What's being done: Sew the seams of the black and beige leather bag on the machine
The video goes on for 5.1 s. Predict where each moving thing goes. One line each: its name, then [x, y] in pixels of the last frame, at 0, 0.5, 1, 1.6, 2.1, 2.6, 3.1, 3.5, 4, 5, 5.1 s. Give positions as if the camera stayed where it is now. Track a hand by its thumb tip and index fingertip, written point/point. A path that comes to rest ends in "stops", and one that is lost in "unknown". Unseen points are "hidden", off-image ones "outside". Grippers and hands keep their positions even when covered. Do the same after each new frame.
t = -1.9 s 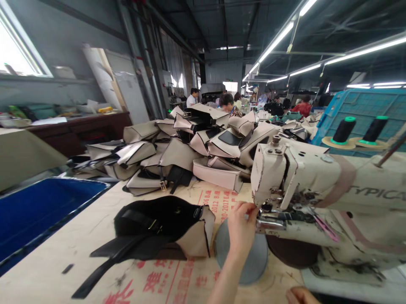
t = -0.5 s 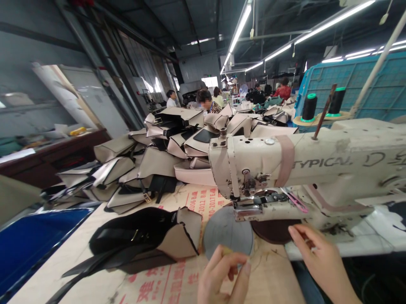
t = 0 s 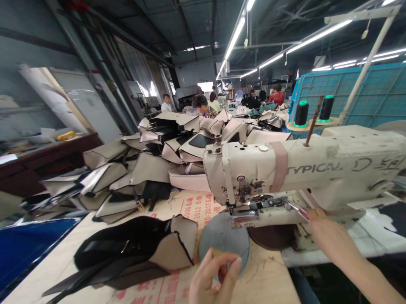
pink thread snips: [299, 211] [260, 267] [255, 252] [259, 227] [261, 220] [258, 217] [248, 216] [253, 226] [249, 219] stops
right hand: [314, 220]/[308, 220] [262, 269]/[254, 282] [251, 263]/[247, 262] [249, 224]/[250, 229] [251, 217]/[251, 221] [251, 214]/[253, 227] [238, 211]/[240, 212] [243, 221]/[242, 221] [239, 217]/[241, 214] [240, 215]/[241, 213] [236, 216]/[241, 215]

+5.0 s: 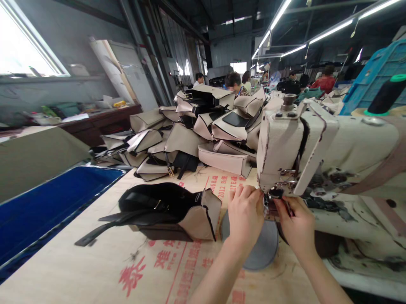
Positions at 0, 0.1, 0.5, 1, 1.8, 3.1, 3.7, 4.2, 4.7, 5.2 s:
pink thread snips: [288, 208] [287, 208] [286, 208] [283, 204] [298, 215] [291, 211] stops
right hand: [277, 202]/[277, 200] [271, 202]/[275, 203] [272, 201]/[275, 202] [269, 198]/[274, 208] [283, 206]/[285, 205] [282, 202]/[290, 201] stops

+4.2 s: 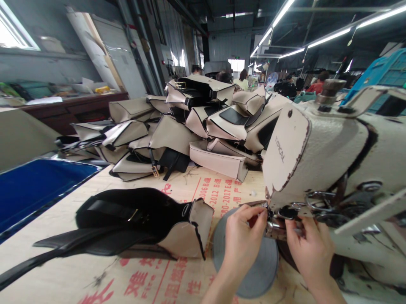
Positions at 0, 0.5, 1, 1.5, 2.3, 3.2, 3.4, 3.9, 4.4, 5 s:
pink thread snips: [299, 229] [299, 229] [299, 228] [299, 229] [290, 231] hidden hidden [329, 303] [308, 232] [302, 232]
left hand: [264, 214]/[270, 220] [264, 214]/[269, 214] [264, 215]/[270, 215] [264, 215]/[270, 215] [263, 215]/[269, 217] [263, 216]/[270, 214] [262, 220]/[268, 207] [282, 278]/[290, 278] [254, 217]/[251, 215] [262, 241]/[255, 234]
right hand: [288, 216]/[296, 216] [288, 217]/[296, 215] [289, 216]/[297, 217] [289, 217]/[297, 217] [276, 220]/[282, 216] [279, 219]/[276, 215] [281, 224]/[282, 218] outside/[277, 266] [287, 224]/[281, 222] [281, 223]/[278, 226]

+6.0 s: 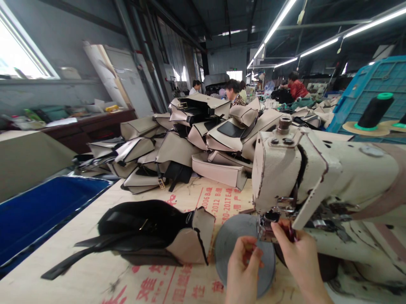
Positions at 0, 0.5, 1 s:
pink thread snips: [292, 233] [292, 232] [281, 233]

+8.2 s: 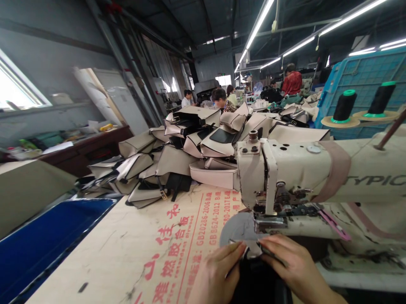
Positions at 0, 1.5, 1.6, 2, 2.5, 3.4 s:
black and beige leather bag: [257, 277] [261, 273] [262, 273] [261, 274] [260, 280] [254, 291]
right hand: [265, 259]/[258, 246] [273, 272]/[262, 263] [272, 273]/[262, 268] [269, 269]/[264, 272] [261, 267]/[264, 274] [260, 256]/[255, 258]

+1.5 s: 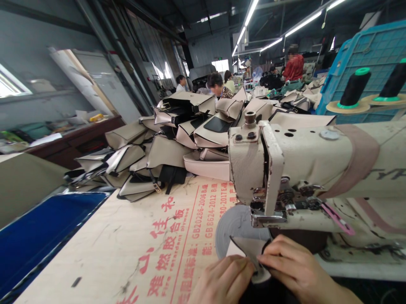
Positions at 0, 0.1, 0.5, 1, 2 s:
black and beige leather bag: [257, 274] [257, 275] [256, 276] [255, 282] [249, 293]
right hand: [269, 273]/[258, 263] [268, 274]/[258, 268] [265, 270]/[260, 273] [256, 267]/[260, 274] [256, 254]/[250, 256]

